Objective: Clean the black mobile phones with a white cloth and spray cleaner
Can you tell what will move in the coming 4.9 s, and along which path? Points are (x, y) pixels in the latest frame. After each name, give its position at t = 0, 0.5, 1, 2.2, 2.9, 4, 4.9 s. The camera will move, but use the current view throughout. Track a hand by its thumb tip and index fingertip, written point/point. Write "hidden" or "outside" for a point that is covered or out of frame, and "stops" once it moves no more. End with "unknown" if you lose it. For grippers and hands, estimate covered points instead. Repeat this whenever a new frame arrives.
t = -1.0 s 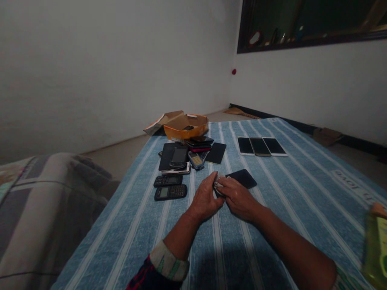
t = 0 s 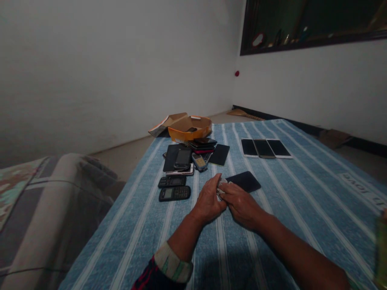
white cloth: (221, 190) (220, 187) (222, 181) (241, 173) (220, 179) stops
right hand: (226, 199)/(213, 196) (221, 195)/(213, 195) (225, 189)/(214, 183) (239, 182)/(231, 178) (219, 189)/(214, 183) (216, 190)/(212, 189) (219, 188)/(213, 185)

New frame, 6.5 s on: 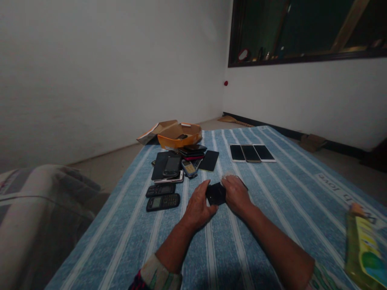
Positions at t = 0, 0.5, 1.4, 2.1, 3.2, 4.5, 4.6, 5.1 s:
white cloth: (225, 179) (210, 187) (220, 184) (221, 182) (217, 185) stops
right hand: (225, 186)/(220, 186) (206, 199)/(201, 197) (222, 187)/(215, 184) (222, 187)/(216, 186) (220, 188)/(213, 185) (214, 192)/(208, 190) (220, 188)/(213, 186) (217, 189)/(212, 188)

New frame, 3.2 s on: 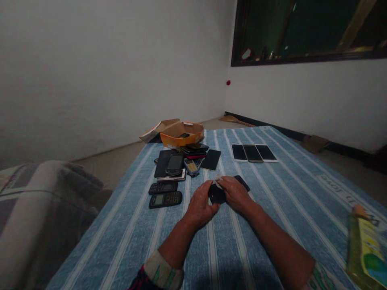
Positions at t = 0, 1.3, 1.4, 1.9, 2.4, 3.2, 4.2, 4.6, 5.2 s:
white cloth: (219, 184) (215, 185) (217, 184) (217, 184) (215, 187) (217, 185) (216, 184) (212, 189) (211, 193)
right hand: (222, 186)/(214, 184) (216, 190)/(210, 189) (222, 187)/(215, 185) (219, 188)/(214, 187) (217, 189)/(210, 189) (219, 188)/(213, 186) (217, 191)/(209, 189) (212, 197)/(203, 195) (211, 200)/(204, 200)

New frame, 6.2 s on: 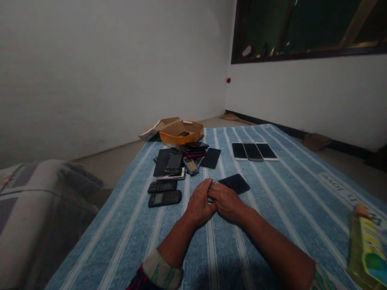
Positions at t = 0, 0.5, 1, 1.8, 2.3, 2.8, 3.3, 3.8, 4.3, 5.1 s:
white cloth: (210, 191) (211, 192) (217, 186) (216, 186) (212, 185) (209, 185) (209, 185) (215, 182) (229, 176) (208, 184)
right hand: (209, 198)/(202, 198) (211, 200)/(203, 202) (220, 188)/(210, 184) (219, 188)/(212, 186) (213, 190)/(207, 189) (208, 190)/(203, 190) (207, 191)/(201, 190) (216, 185)/(211, 185) (233, 180)/(224, 179) (207, 190)/(201, 190)

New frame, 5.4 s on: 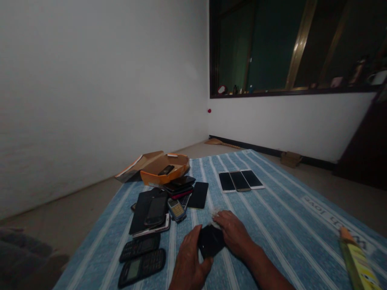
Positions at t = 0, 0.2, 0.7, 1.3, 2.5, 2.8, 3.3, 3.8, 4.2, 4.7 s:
white cloth: (216, 219) (223, 214) (205, 230) (219, 218) (216, 226) (204, 241) (221, 222) (213, 232) (218, 228) (207, 238)
left hand: (203, 257)/(201, 227) (203, 257)/(201, 227) (204, 254)/(202, 227) (203, 256)/(201, 227) (205, 269)/(201, 235) (204, 268)/(201, 234) (204, 272)/(201, 235) (205, 273)/(203, 234) (204, 273)/(202, 235) (204, 269)/(203, 234)
right hand: (220, 223)/(211, 224) (229, 219)/(217, 218) (204, 237)/(198, 238) (222, 224)/(212, 223) (222, 238)/(210, 229) (212, 251)/(196, 241) (227, 234)/(217, 222) (220, 238)/(211, 227) (224, 237)/(216, 225) (215, 243)/(204, 234)

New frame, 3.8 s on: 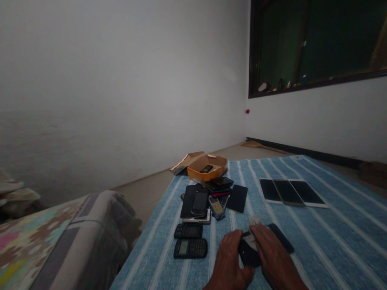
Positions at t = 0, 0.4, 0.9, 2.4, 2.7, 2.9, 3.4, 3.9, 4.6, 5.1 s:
white cloth: (253, 234) (259, 233) (247, 238) (243, 249) (245, 245) stops
left hand: (244, 271)/(242, 233) (243, 271)/(241, 234) (243, 267)/(242, 232) (244, 260)/(242, 230) (244, 261)/(245, 232) (242, 263)/(244, 234) (246, 259)/(246, 234) (246, 259)/(245, 234) (244, 260)/(246, 235) (244, 259)/(249, 243)
right hand: (261, 244)/(250, 228) (266, 244)/(256, 229) (256, 246)/(243, 233) (250, 248)/(236, 236) (254, 241)/(245, 236) (256, 240)/(247, 238) (253, 249)/(242, 243) (254, 247)/(242, 241) (251, 241)/(243, 241) (251, 238)/(246, 243)

